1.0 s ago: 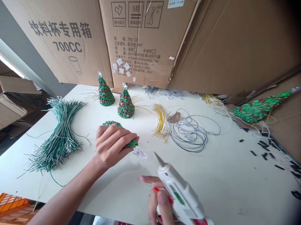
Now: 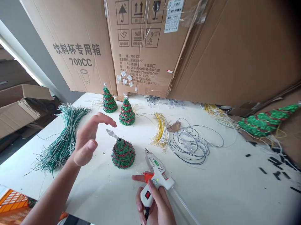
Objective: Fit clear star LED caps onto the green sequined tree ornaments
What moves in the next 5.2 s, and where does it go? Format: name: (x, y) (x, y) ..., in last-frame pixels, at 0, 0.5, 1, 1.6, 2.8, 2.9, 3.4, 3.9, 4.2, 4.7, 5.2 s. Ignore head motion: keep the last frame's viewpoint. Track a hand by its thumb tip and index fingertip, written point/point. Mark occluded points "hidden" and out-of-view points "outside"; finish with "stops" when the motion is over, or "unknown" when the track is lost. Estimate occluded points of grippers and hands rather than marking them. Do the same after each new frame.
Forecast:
green sequined tree ornament: (123, 153) (123, 153) (123, 153) (123, 153) (123, 153) (123, 153) (121, 147) (149, 135) (153, 126) (160, 117) (159, 153)
white hot glue gun: (157, 174) (156, 174) (156, 173) (156, 173) (145, 173) (145, 176) (149, 189) stops
clear star LED cap: (111, 134) (118, 136) (120, 135) (123, 135) hidden hidden hidden (156, 66) (161, 77) (163, 78) (165, 79)
left hand: (98, 142)/(114, 125) (117, 135)/(120, 133) (119, 133)/(121, 135) (122, 134)/(123, 136) (119, 137)/(122, 138) (117, 137)/(122, 138) (113, 119)/(115, 121) unknown
right hand: (152, 176)/(135, 178) (149, 177)/(142, 178) (148, 176)/(138, 182) (148, 176)/(142, 176) (142, 179)/(140, 184) (141, 184)/(141, 182) (152, 187)/(150, 185) (128, 139)/(145, 125) (142, 127)/(152, 116) (150, 120)/(160, 109) (153, 157)/(150, 137)

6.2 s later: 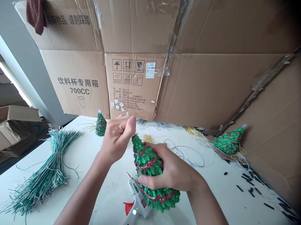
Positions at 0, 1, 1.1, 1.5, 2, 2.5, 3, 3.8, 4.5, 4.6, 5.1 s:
green sequined tree ornament: (151, 174) (149, 181) (150, 180) (148, 165) (143, 166) (141, 146) (151, 167) (134, 147) (132, 151) stops
clear star LED cap: hidden hidden hidden (138, 124) hidden hidden hidden hidden (135, 134) stops
left hand: (135, 117)/(121, 136) (137, 113)/(125, 135) (140, 114)/(126, 134) (139, 117)/(123, 134) (139, 118)/(120, 131) (132, 113)/(116, 131) (138, 115)/(126, 134) (143, 129)/(133, 135) (135, 128)/(131, 138) (136, 126)/(130, 137) (136, 127)/(127, 135)
right hand: (140, 181)/(149, 166) (147, 193)/(136, 169) (150, 190)/(133, 168) (141, 174)/(137, 155) (136, 175)/(135, 156) (139, 150)/(143, 144) (142, 178)/(145, 162) (126, 152)/(134, 142) (142, 132)/(141, 131) (142, 128)/(141, 129) (135, 130)/(139, 137)

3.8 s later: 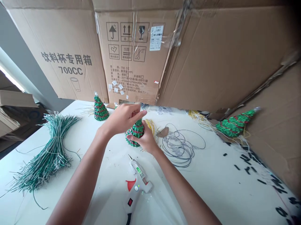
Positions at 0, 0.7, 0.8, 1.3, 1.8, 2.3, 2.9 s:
left hand: (146, 112)/(134, 119) (136, 111)/(132, 122) (137, 109)/(131, 121) (138, 111)/(127, 119) (135, 112)/(128, 120) stops
right hand: (127, 136)/(135, 126) (145, 116)/(142, 114) (145, 111)/(143, 112) (137, 113)/(140, 120) (136, 113)/(140, 122) (138, 114)/(139, 123) (139, 112)/(141, 122)

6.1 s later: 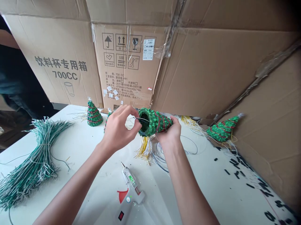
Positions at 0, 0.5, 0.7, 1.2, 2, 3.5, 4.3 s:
green sequined tree ornament: (154, 122) (160, 123) (163, 123) (160, 124) (150, 127) (141, 142) (145, 146)
clear star LED cap: hidden hidden hidden (196, 103) hidden (135, 109) (134, 112)
left hand: (135, 119)/(137, 120) (137, 125)/(126, 135) (134, 131)/(123, 140) (145, 131)/(141, 112) (150, 141)/(148, 121) (124, 102)/(119, 116) (135, 111)/(122, 125)

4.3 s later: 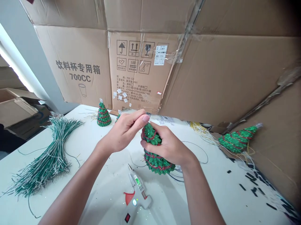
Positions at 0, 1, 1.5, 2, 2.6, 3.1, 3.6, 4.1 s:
green sequined tree ornament: (156, 150) (158, 137) (157, 138) (156, 140) (154, 140) (157, 139) stops
clear star LED cap: (148, 117) (167, 107) (165, 109) (165, 110) (162, 112) (168, 109) stops
left hand: (149, 116)/(135, 128) (80, 124)/(77, 120) stops
right hand: (141, 142)/(145, 140) (150, 123)/(155, 124) (149, 125)/(153, 125) (149, 126)/(153, 127) (147, 127)/(151, 127) (149, 127)/(154, 125) stops

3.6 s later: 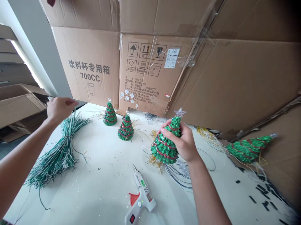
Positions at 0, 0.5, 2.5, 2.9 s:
thin green wire strand: hidden (97, 86) (91, 106) (102, 143)
right hand: (160, 129)/(166, 128) (162, 128)/(166, 128) (160, 129)/(160, 127) (158, 129)/(159, 127)

